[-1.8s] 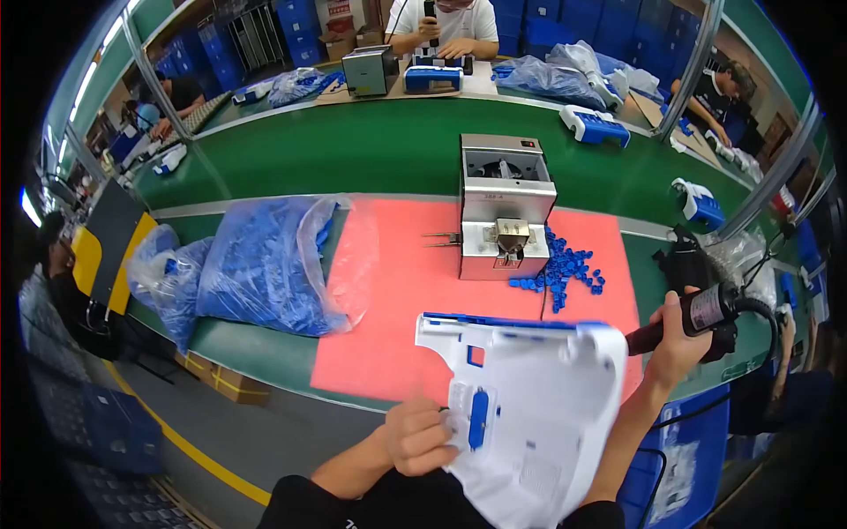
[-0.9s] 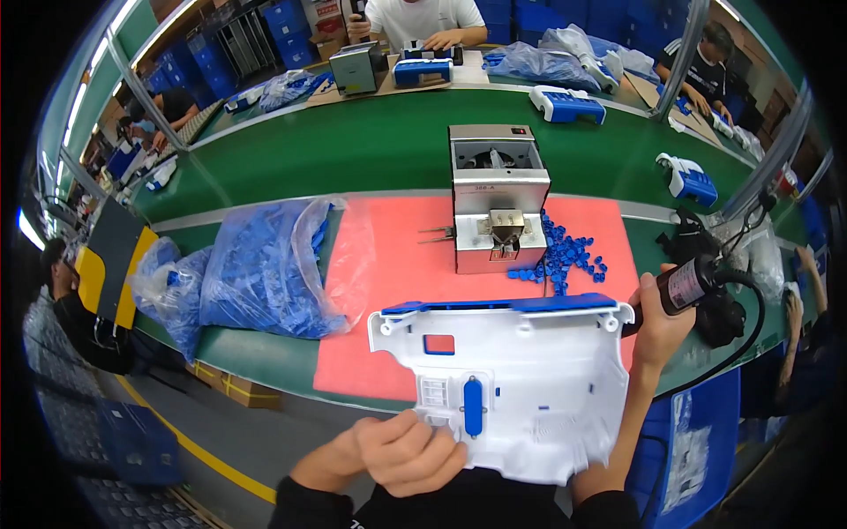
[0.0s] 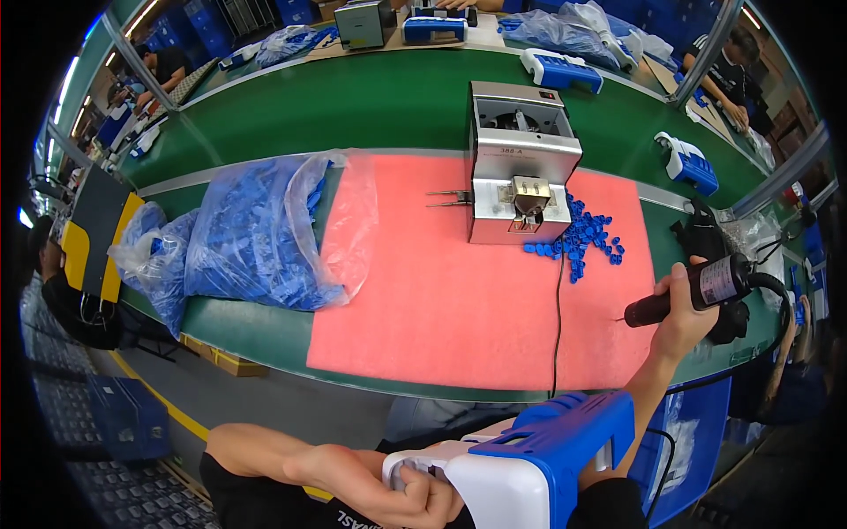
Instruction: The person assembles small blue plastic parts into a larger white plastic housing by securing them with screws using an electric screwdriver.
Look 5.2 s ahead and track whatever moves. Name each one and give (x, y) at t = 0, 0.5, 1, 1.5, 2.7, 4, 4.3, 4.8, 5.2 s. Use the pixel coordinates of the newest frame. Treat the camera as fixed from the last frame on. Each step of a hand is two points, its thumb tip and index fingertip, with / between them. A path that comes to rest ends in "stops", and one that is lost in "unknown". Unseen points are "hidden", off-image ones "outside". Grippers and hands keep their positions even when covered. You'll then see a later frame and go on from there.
white plastic housing with blue trim: (523, 466) (519, 408) (513, 322) (515, 321) (516, 320) (402, 141) (383, 91) (291, 104) (291, 104)
white plastic housing with blue trim: (687, 163) (687, 163) (687, 163) (687, 163) (687, 163) (687, 163) (687, 163) (590, 52) (718, 17)
black electric screwdriver: (691, 291) (689, 291) (701, 335) (702, 361) (653, 404) (677, 275) (642, 299) stops
left hand: (424, 465)/(428, 473) (433, 454)/(447, 443) (481, 379)/(486, 368) (478, 379)/(478, 360) (493, 388)/(494, 367) (366, 214)/(368, 187) (376, 123)/(378, 118) (389, 78)/(391, 52) (609, 99)/outside
right hand: (677, 266)/(690, 257) (679, 264)/(694, 254) (760, 374)/(753, 278) (760, 394)/(753, 292) (647, 456)/(667, 352) (738, 254)/(702, 220) (612, 166)/(623, 144) (608, 100)/(610, 95) (668, 92)/(651, 89)

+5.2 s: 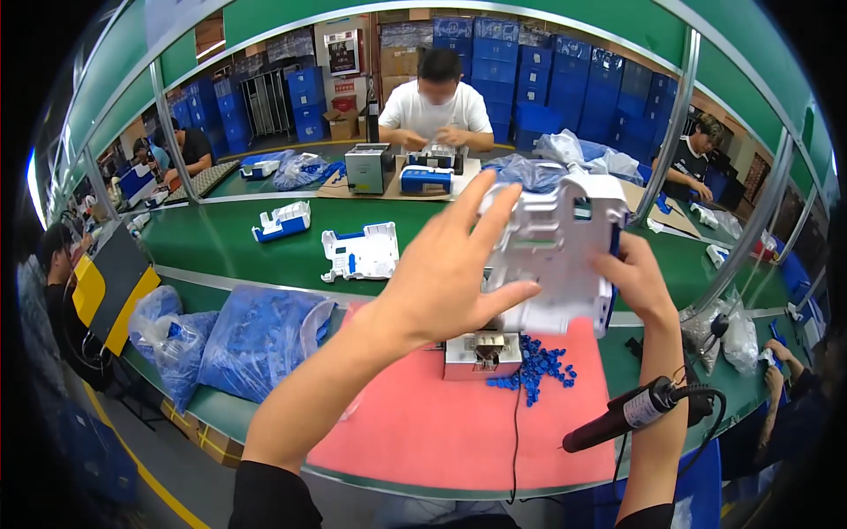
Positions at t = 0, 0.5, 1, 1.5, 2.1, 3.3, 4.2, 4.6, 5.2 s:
white plastic housing with blue trim: (556, 258) (433, 424) (459, 442) (471, 438) (471, 438) (472, 443) (473, 436) (489, 428) (482, 430)
black electric screwdriver: (622, 415) (622, 415) (622, 415) (622, 415) (622, 415) (622, 415) (591, 337) (601, 284) (590, 365)
oblong blue plastic strip: hidden hidden hidden hidden (354, 357) (454, 457) (456, 447) (471, 438) (472, 436)
small blue plastic button: hidden hidden (539, 395) (535, 437) (459, 451) hidden hidden hidden hidden
left hand: (526, 285)/(515, 190) (381, 424)/(379, 409) (429, 470)/(410, 446) (350, 379)/(351, 371) (353, 366)/(353, 363) (445, 486)/(445, 475) (456, 484)/(452, 469) (472, 475)/(467, 460) (476, 473)/(467, 461)
right hand: (589, 253)/(580, 249) (556, 353)/(550, 351) (542, 402)/(545, 392) (539, 443)/(539, 431) (462, 458)/(463, 447) (458, 451)/(455, 438) (556, 344)/(560, 306) (504, 282)/(524, 260) (488, 358)/(509, 323)

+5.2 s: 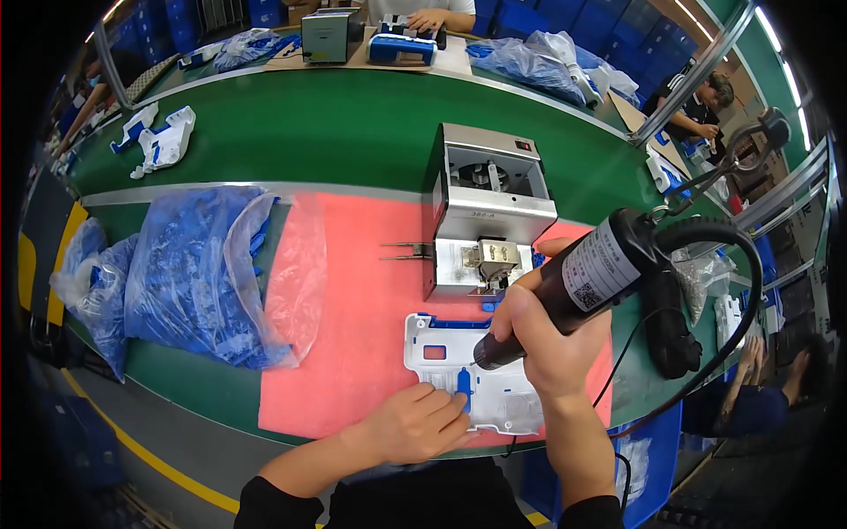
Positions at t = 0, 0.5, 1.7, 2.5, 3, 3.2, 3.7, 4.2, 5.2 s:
black electric screwdriver: (572, 284) (554, 292) (578, 196) (599, 353) (588, 354) (583, 367) (614, 203) (592, 305) (554, 346)
left hand: (467, 431)/(458, 418) (465, 433)/(457, 417) (449, 434)/(448, 402) (453, 431)/(447, 406) (452, 432)/(449, 407) (453, 433)/(449, 408) (456, 429)/(448, 400) (457, 427)/(442, 405) (456, 428)/(442, 407)
right hand: (514, 297)/(544, 243) (498, 303)/(526, 255) (535, 181)/(563, 155) (542, 351)/(583, 296) (525, 353)/(559, 310) (516, 359)/(549, 325) (558, 191)/(587, 162) (516, 316)/(548, 251) (473, 358)/(505, 318)

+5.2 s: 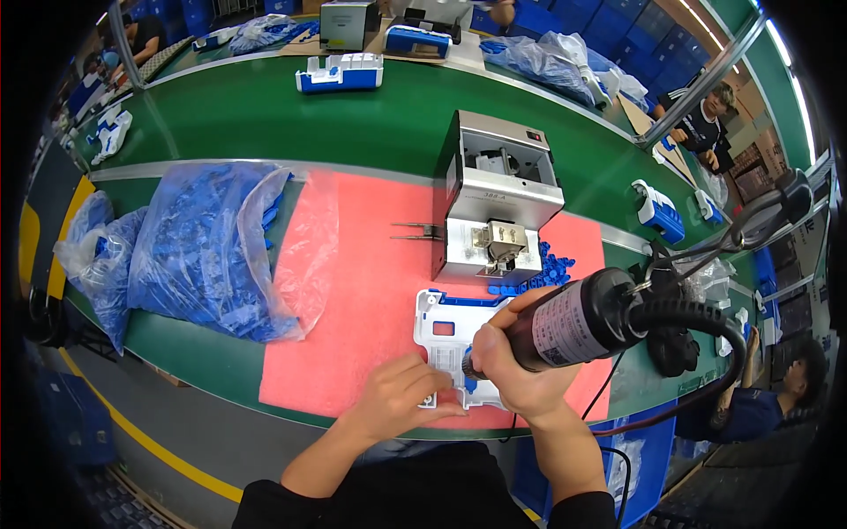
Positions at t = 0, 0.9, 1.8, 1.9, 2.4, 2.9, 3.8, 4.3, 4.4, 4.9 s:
white plastic housing with blue trim: (474, 346) (485, 351) (485, 346) (484, 346) (485, 346) (488, 362) (312, 121) (384, 122) (378, 119) (265, 117)
white plastic housing with blue trim: (659, 212) (659, 212) (659, 212) (659, 212) (659, 212) (659, 212) (659, 212) (581, 166) (579, 161) (700, 209)
black electric screwdriver: (559, 328) (625, 278) (581, 398) (577, 408) (579, 407) (672, 359) (602, 297) (584, 264) stops
oblong blue plastic strip: (470, 373) (470, 373) (470, 373) (470, 373) (470, 373) (470, 373) (392, 193) (367, 133) (358, 130) (250, 130)
left hand: (458, 409)/(445, 387) (457, 408)/(448, 385) (458, 412)/(446, 388) (457, 412)/(446, 388) (457, 412)/(447, 389) (448, 413)/(459, 404) (294, 217)/(285, 193) (351, 159)/(357, 144) (346, 155)/(352, 133) (425, 277)/(419, 213)
right hand: (481, 333)/(514, 295) (566, 277)/(599, 225) (499, 392)/(549, 355) (488, 403)/(543, 370) (499, 398)/(534, 377) (661, 338)/(688, 323) (656, 300)/(659, 290) (562, 200)/(568, 172) (565, 190)/(570, 171) (706, 213)/(695, 201)

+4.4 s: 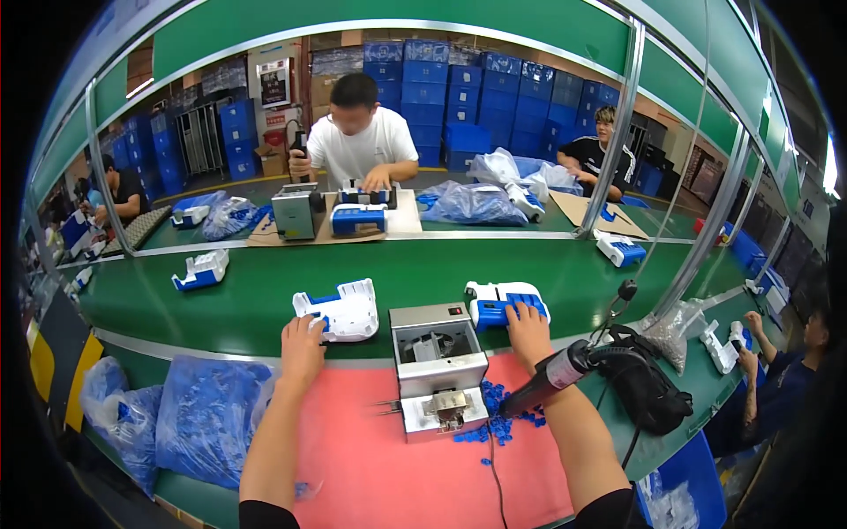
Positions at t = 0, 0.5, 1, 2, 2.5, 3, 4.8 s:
white plastic housing with blue trim: (337, 312) (250, 351) stops
white plastic housing with blue trim: (507, 304) (597, 315) (448, 486) (451, 492) (451, 492) (451, 492) (465, 480)
black electric screwdriver: (549, 378) (549, 378) (549, 378) (549, 378) (549, 378) (549, 378) (529, 318)
oblong blue plastic strip: (324, 324) (242, 359) stops
oblong blue plastic strip: hidden hidden hidden hidden (271, 386) (422, 504) (451, 495)
small blue plastic button: hidden hidden hidden (580, 442) (445, 501) (439, 507) hidden
left hand: (319, 345)/(320, 327) (373, 452)/(356, 419) (387, 493)/(385, 483) (402, 512)/(389, 496) (270, 404)/(266, 402) (407, 509)/(406, 485) (455, 527)/(447, 518)
right hand: (513, 322)/(511, 305) (627, 299)/(615, 293) (541, 397)/(532, 392) (582, 442)/(579, 431) (451, 503)/(449, 495) (451, 510)/(448, 492) (466, 341)/(483, 308)

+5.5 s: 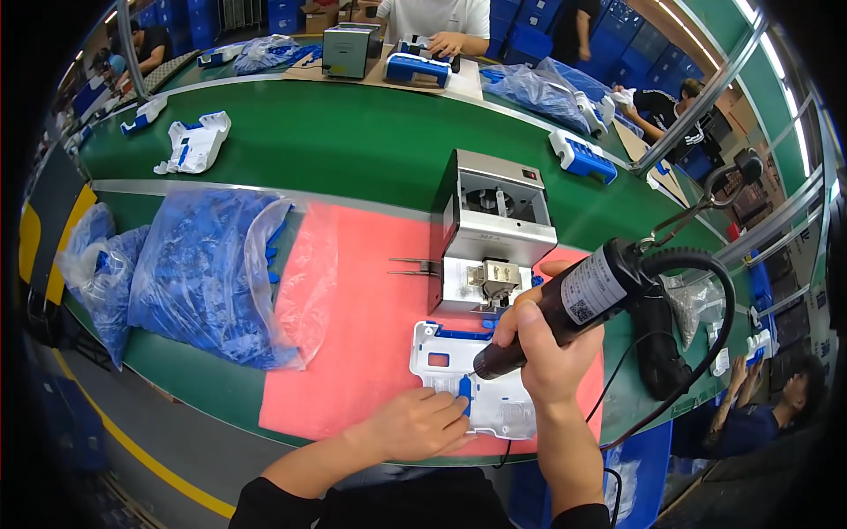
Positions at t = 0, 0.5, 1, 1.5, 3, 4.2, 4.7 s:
black electric screwdriver: (562, 307) (543, 316) (614, 255) (609, 331) (580, 219) (563, 393) (625, 254)
right hand: (523, 305)/(547, 263) (488, 322)/(510, 297) (587, 227)/(604, 207) (559, 315)/(587, 273) (549, 204)/(569, 186) (479, 389)/(511, 359) (592, 230)/(613, 208)

